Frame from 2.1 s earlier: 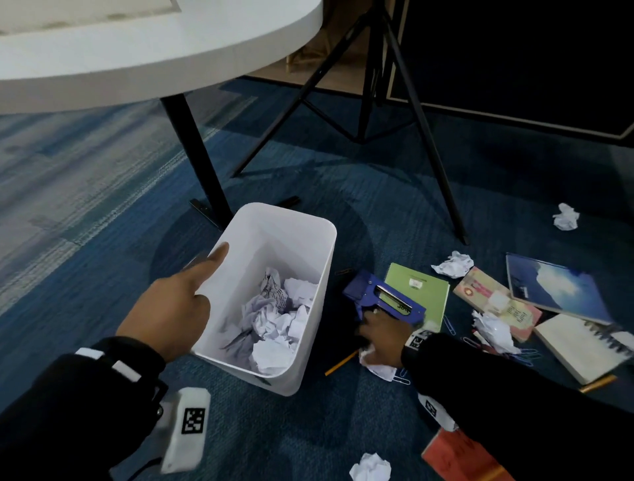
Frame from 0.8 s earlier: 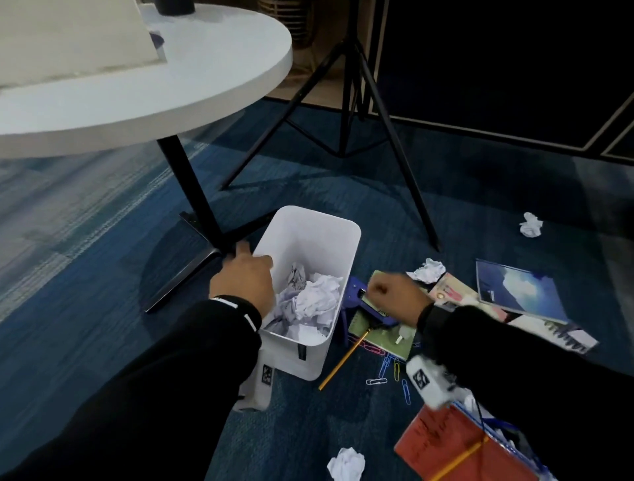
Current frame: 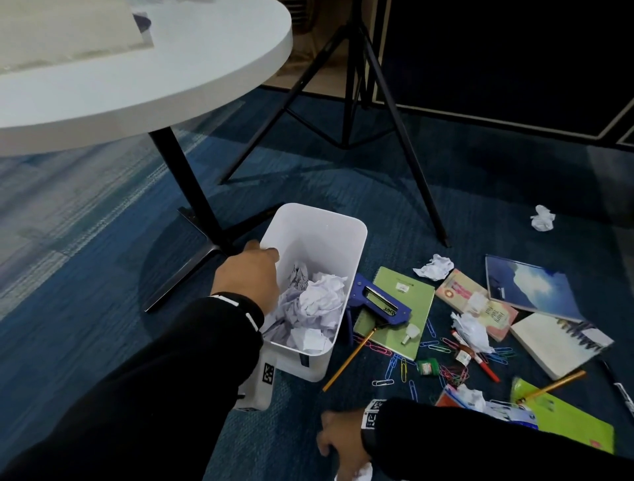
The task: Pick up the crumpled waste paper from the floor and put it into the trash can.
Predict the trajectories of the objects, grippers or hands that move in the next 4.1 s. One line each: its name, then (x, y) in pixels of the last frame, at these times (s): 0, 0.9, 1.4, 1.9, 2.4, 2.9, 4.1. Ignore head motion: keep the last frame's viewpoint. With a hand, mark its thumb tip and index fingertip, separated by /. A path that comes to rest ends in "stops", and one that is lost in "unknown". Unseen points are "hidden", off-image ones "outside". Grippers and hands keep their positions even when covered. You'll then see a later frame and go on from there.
white plastic trash can: (309, 288) (310, 289) (309, 279) (313, 288) (309, 297) (315, 301) (318, 318)
crumpled white paper ball: (361, 473) (361, 226) (283, 317) (283, 317) (283, 317) (283, 317) hidden
crumpled white paper ball: (473, 332) (473, 332) (473, 332) (473, 332) (465, 328) (414, 231) hidden
left hand: (261, 284)/(274, 262) (261, 277)/(277, 234) (256, 278)/(276, 227) (261, 277)/(278, 230) (256, 272)/(273, 235) (260, 272)/(278, 235) (458, 329)/(465, 311)
right hand: (336, 475)/(330, 454) (367, 217)/(366, 207) (366, 209)/(363, 213) (453, 293)/(450, 289) (461, 335)/(459, 313) (395, 233)/(398, 217) (492, 323)/(488, 306)

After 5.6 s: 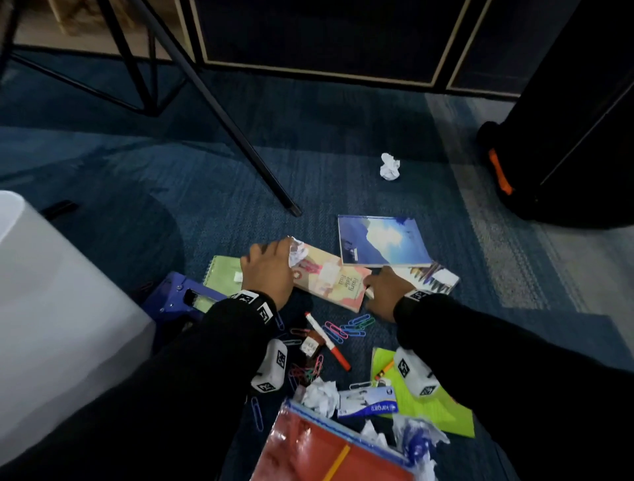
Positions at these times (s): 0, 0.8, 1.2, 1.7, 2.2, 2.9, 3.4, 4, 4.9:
white plastic trash can: (54, 327) (54, 327) (54, 327) (54, 327) (54, 327) (58, 284) (80, 273) (122, 283) (225, 167)
crumpled white paper ball: (297, 252) (171, 202) outside hidden hidden hidden hidden hidden hidden
crumpled white paper ball: (320, 397) (320, 397) (320, 397) (320, 397) (270, 360) (169, 284) outside hidden hidden
left hand: (282, 267)/(288, 238) (156, 230)/(162, 194) outside outside outside outside (45, 328)/(11, 367) (191, 310)/(182, 311) (273, 120)/(275, 127)
right hand: (365, 302)/(366, 288) (342, 344)/(340, 340) (278, 335)/(275, 327) (285, 374)/(285, 360) (303, 394)/(308, 382) (167, 288)/(165, 272) outside (335, 231)/(337, 222) (360, 198)/(364, 189)

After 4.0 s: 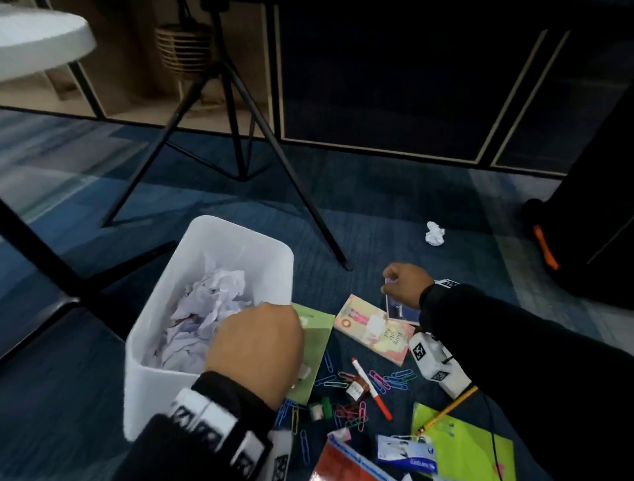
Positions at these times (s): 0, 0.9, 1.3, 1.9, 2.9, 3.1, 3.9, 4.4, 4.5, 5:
white plastic trash can: (206, 312) (298, 219) (294, 210) (284, 213) (297, 210) (293, 211) (135, 307) (122, 340) (120, 338) (94, 345)
crumpled white paper ball: (434, 234) (434, 234) (434, 234) (433, 227) (347, 152) (332, 191) hidden hidden hidden hidden
left hand: (285, 338)/(277, 337) (349, 206)/(349, 209) (356, 182)/(348, 194) (360, 194)/(349, 204) (348, 205)/(347, 205) (337, 213)/(341, 209) (126, 300)/(144, 271) (104, 354)/(117, 329) (107, 356)/(121, 326) (151, 367)/(113, 319)
right hand: (384, 289)/(386, 281) (407, 262)/(410, 254) (413, 247)/(418, 240) (418, 246)/(422, 233) (347, 153)/(346, 146) (345, 171)/(342, 166) (368, 293)/(370, 285) (390, 344)/(392, 336) (400, 350)/(403, 342) (422, 418)/(419, 407)

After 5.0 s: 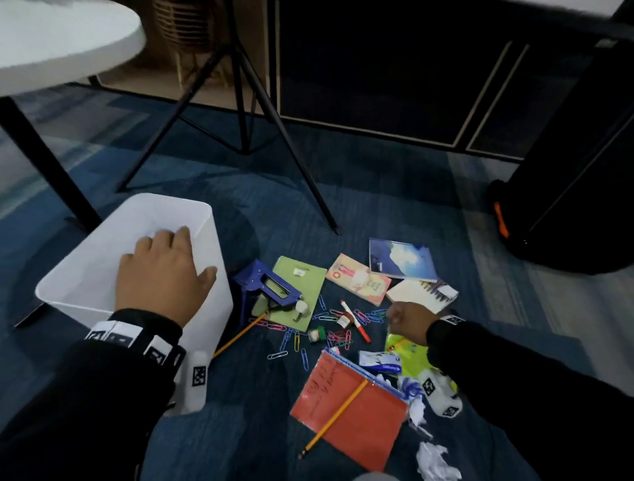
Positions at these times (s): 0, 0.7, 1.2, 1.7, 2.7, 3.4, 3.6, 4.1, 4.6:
white plastic trash can: (144, 278) (165, 281) stops
crumpled white paper ball: (417, 410) (417, 410) (408, 405) (409, 391) (351, 266) (160, 223) (172, 240) stops
crumpled white paper ball: (408, 387) hidden hidden (391, 374) (302, 274) (143, 260) (143, 261) (134, 272) (134, 272)
red zip pouch: (350, 409) (350, 409) (359, 413) (322, 389) (328, 415) stops
left hand: (211, 275)/(183, 244) (337, 393)/(342, 370) (393, 407)/(395, 372) (396, 394)/(380, 365) (311, 286)/(307, 261) (142, 271)/(141, 282) (138, 267)/(145, 274) (308, 326)/(316, 308) (330, 390)/(334, 378)
right hand: (392, 331)/(390, 324) (403, 393)/(405, 374) (397, 423)/(410, 392) (406, 403)/(413, 387) (352, 288)/(360, 270) (144, 236)/(162, 218) (181, 235)/(186, 228) (357, 340)/(356, 336) (408, 461)/(419, 422)

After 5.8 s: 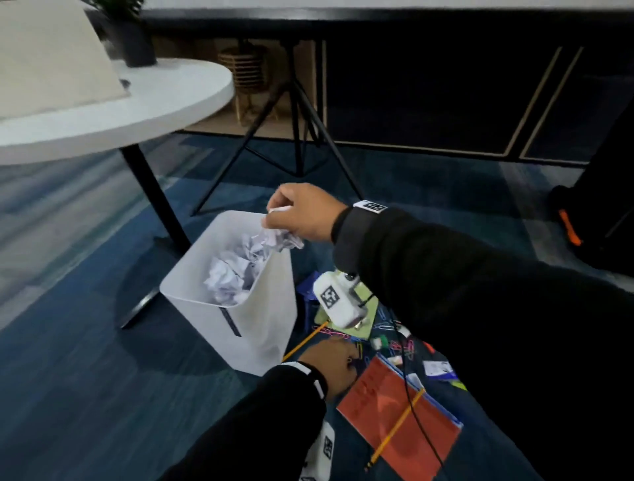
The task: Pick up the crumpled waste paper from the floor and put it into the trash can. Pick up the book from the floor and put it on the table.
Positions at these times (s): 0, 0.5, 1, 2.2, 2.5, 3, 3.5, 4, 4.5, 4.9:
crumpled white paper ball: (280, 236) (255, 258) (255, 258) (255, 258) hidden hidden hidden hidden hidden hidden
crumpled white paper ball: (413, 380) (413, 380) (413, 380) (422, 368) (381, 297) (248, 219) (203, 256) stops
green Amber spiral notebook: (355, 315) (355, 315) (355, 315) (355, 315) (355, 315) (355, 315) (355, 315) (355, 315) (355, 315) (349, 300)
left hand: (352, 369)/(350, 369) (330, 356)/(333, 347) (374, 380)/(372, 365) (347, 374)/(352, 352) (340, 349)/(342, 323) (318, 297)/(316, 287) (320, 317)/(322, 296) (357, 383)/(362, 360) (374, 376)/(377, 364) (355, 366)/(357, 342)
right hand: (265, 224)/(274, 217) (334, 246)/(334, 242) (437, 384)/(423, 380) (430, 373)/(434, 359) (392, 305)/(397, 290) (256, 229)/(263, 211) (294, 246)/(298, 237) (411, 381)/(410, 378) (399, 332)/(401, 327) (364, 297)/(370, 276)

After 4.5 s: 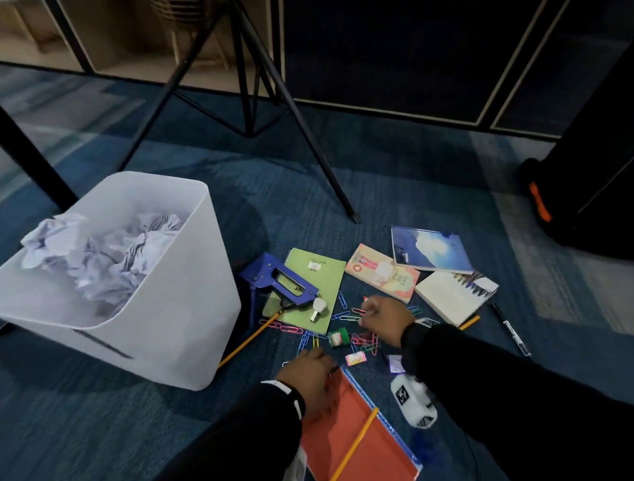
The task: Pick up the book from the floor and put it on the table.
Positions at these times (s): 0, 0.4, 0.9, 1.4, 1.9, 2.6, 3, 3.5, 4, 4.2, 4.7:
green Amber spiral notebook: (307, 290) (303, 287) (307, 284) (349, 218) (322, 52) outside outside outside outside stops
left hand: (330, 381)/(335, 363) (309, 367)/(312, 336) (316, 348)/(313, 325) (304, 239)/(285, 211) (254, 54)/(258, 64) outside outside outside (189, 32)/(191, 8) (280, 143)/(279, 125) (330, 289)/(325, 271)
right hand: (361, 325)/(363, 318) (322, 282)/(330, 257) (326, 268)/(326, 262) (371, 202)/(367, 201) (358, 10)/outside outside outside outside (271, 83)/(274, 78) (347, 156)/(346, 147) (414, 299)/(414, 290)

